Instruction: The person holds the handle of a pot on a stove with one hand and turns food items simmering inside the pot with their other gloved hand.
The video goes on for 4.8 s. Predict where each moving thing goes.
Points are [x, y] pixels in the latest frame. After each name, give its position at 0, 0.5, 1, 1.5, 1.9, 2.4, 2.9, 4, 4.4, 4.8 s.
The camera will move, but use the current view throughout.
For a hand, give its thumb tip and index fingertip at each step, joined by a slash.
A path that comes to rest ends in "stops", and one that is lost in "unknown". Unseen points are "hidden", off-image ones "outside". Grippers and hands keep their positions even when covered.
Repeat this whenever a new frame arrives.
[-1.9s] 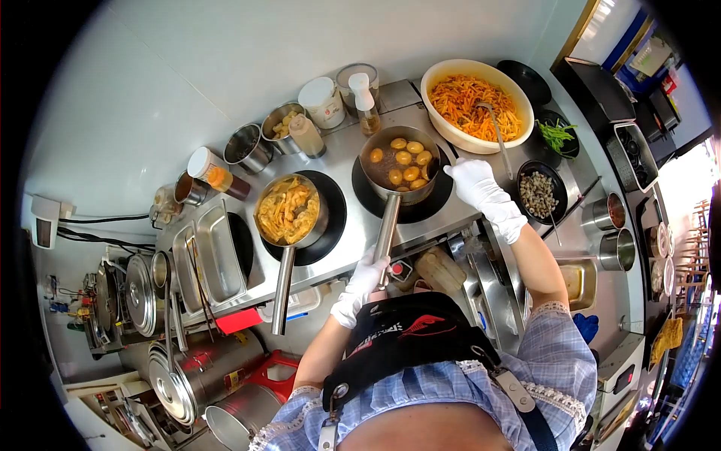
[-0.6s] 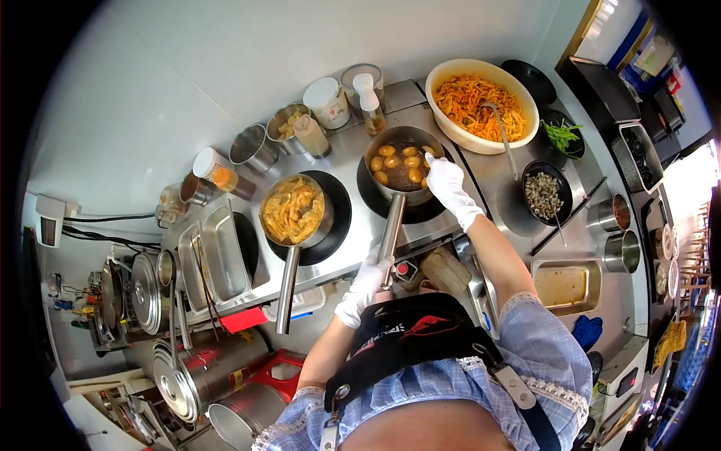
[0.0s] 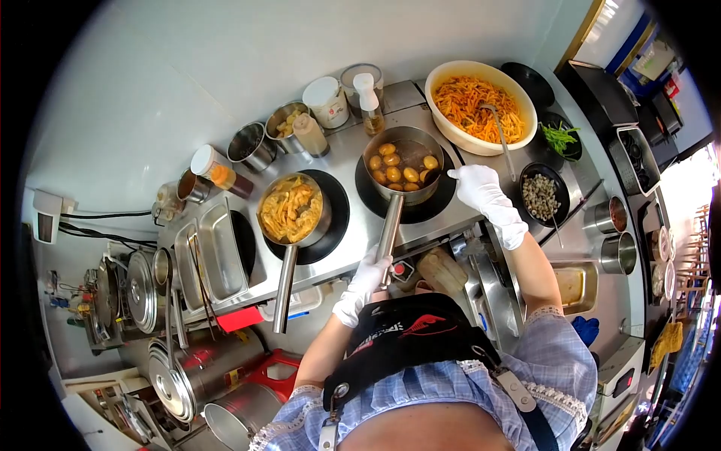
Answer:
black ladle: [439, 175] [399, 176] [430, 159] [415, 189] [410, 164] [440, 180] [401, 176] [399, 174] [417, 149] [429, 159]
right hand: [460, 179]/[452, 174] [411, 190]/[404, 181] [456, 166]/[445, 157] [434, 196]/[423, 190] [424, 174]/[417, 166] [462, 186]/[451, 180] [417, 186]/[410, 178] [417, 185]/[409, 176] [430, 160]/[423, 148] [440, 175]/[436, 163]

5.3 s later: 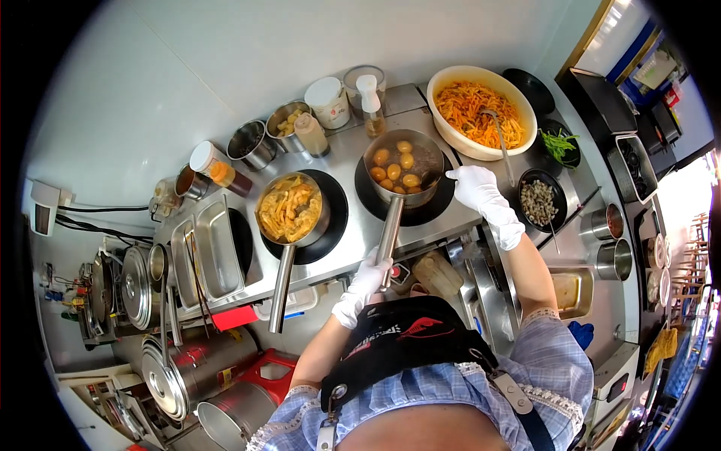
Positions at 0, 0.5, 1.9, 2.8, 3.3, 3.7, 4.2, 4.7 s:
black ladle: [437, 176] [400, 182] [399, 182] [441, 185] [400, 180] [427, 164] [419, 192] [418, 167]
right hand: [461, 181]/[449, 174] [415, 197]/[408, 184] [412, 195]/[406, 183] [464, 191]/[452, 185] [414, 194]/[406, 184] [446, 177]/[439, 169] [439, 201]/[428, 194] [434, 181]/[425, 170]

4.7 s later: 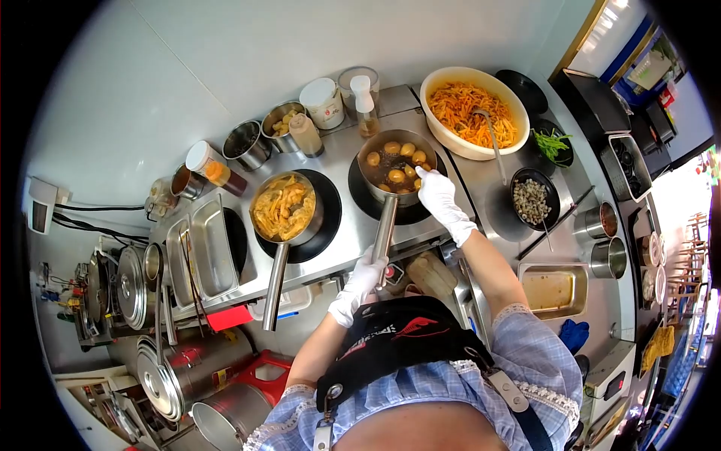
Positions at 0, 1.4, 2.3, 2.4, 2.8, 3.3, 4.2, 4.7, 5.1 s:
black ladle: [410, 166] [415, 157] [394, 177] [402, 170] [431, 172] [401, 192] [431, 182] [394, 179] [417, 160]
right hand: [426, 180]/[418, 169] [437, 171]/[429, 163] [411, 191]/[400, 179] [420, 186]/[411, 174] [453, 181]/[441, 172] [417, 206]/[408, 198] [453, 188]/[442, 181] [412, 193]/[402, 183] [438, 173]/[431, 165]

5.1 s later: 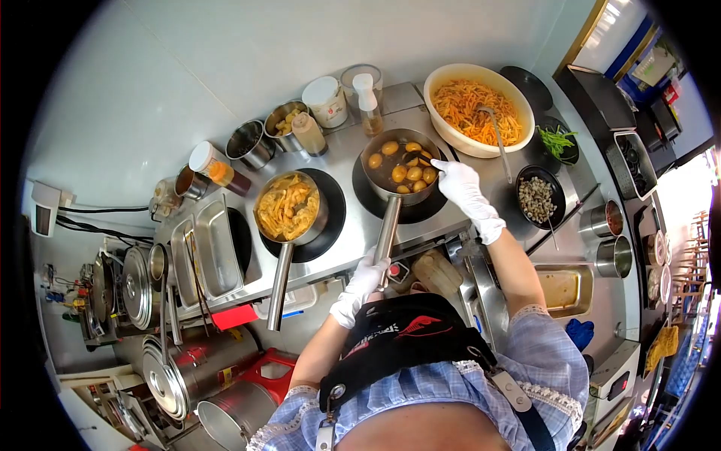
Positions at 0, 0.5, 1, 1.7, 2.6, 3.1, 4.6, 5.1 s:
black ladle: [421, 159] [416, 187] [406, 161] [406, 184] [407, 151] [408, 150] [443, 177] [399, 185]
right hand: [442, 172]/[435, 164] [433, 194]/[423, 190] [424, 178]/[417, 167] [424, 192]/[414, 185] [419, 166]/[412, 155] [422, 164]/[415, 152] [463, 185]/[457, 175] [411, 198]/[404, 191]

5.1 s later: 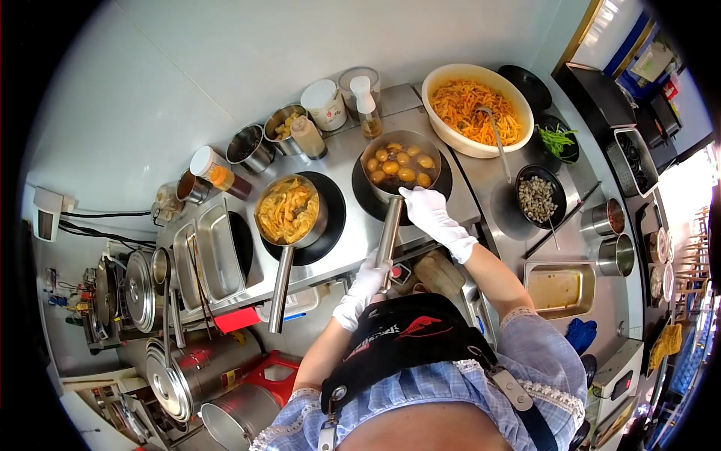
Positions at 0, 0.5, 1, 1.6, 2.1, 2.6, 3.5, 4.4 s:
black ladle: [398, 187] [419, 177] [428, 189] [421, 166] [426, 188] [414, 167] [445, 180] [443, 184]
right hand: [409, 200]/[403, 193] [435, 190]/[430, 181] [446, 195]/[439, 192] [435, 179]/[429, 171] [445, 193]/[437, 188] [427, 181]/[423, 172] [458, 198]/[457, 182] [460, 200]/[454, 188]

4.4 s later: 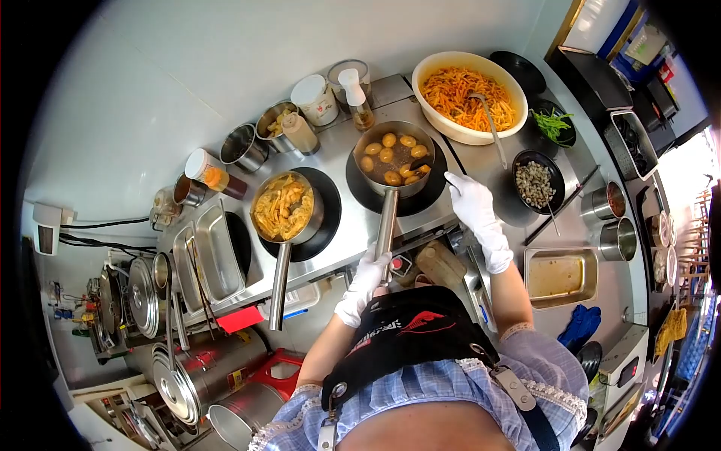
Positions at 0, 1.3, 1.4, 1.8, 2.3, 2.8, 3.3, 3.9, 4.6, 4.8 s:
black ladle: [436, 173] [425, 163] [429, 167] [399, 179] [412, 152] [408, 179] [398, 140] [424, 164] [418, 179] [394, 180]
right hand: [454, 188]/[448, 175] [448, 170]/[439, 163] [452, 172]/[442, 166] [413, 188]/[407, 183] [433, 167]/[424, 157] [424, 185]/[416, 180] [413, 154]/[405, 143] [438, 181]/[438, 175] [437, 182]/[428, 178] [408, 194]/[401, 185]

